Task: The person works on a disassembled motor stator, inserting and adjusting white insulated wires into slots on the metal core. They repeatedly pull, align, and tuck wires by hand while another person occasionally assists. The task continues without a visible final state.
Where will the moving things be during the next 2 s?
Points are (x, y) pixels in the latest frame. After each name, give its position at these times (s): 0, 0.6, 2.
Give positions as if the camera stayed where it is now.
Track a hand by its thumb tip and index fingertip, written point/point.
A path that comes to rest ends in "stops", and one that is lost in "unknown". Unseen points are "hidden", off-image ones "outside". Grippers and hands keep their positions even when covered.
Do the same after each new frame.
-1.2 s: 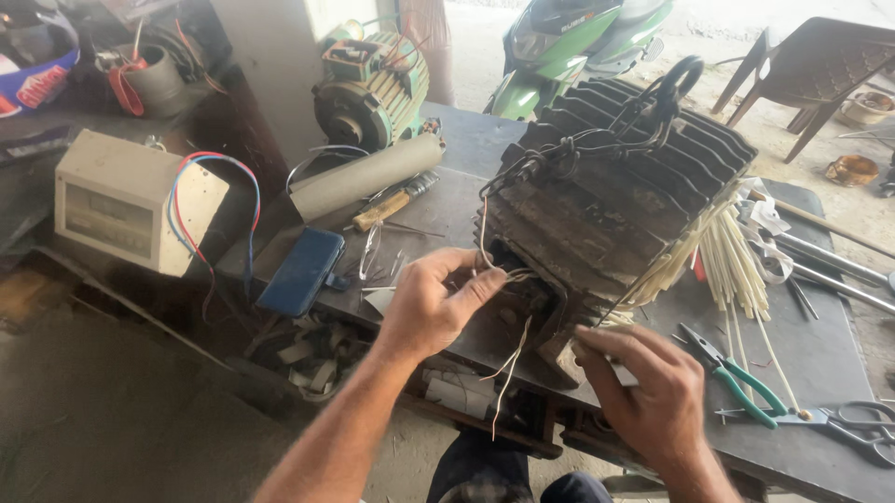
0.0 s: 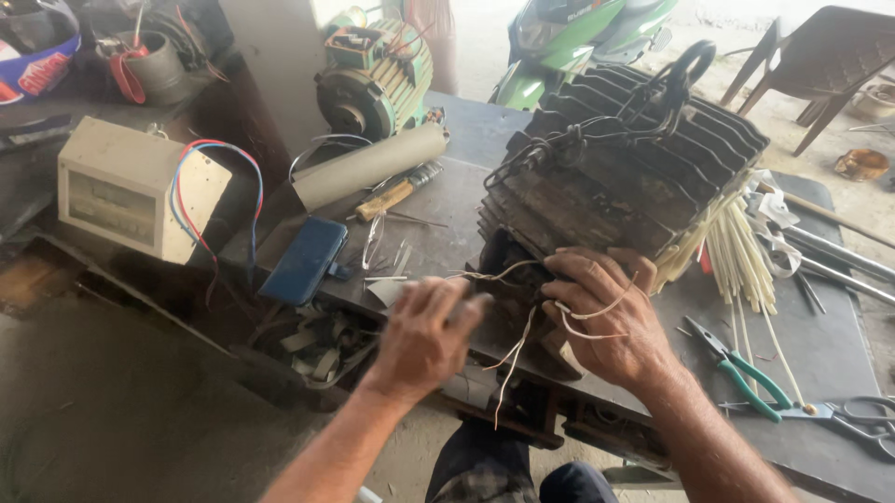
white insulated stator lead wires: (538, 307) (546, 302) (500, 308)
left hand: (484, 306)/(484, 291) (479, 284)/(490, 279) (391, 346)/(377, 333)
right hand: (552, 304)/(551, 290) (544, 330)/(538, 303) (717, 332)/(734, 315)

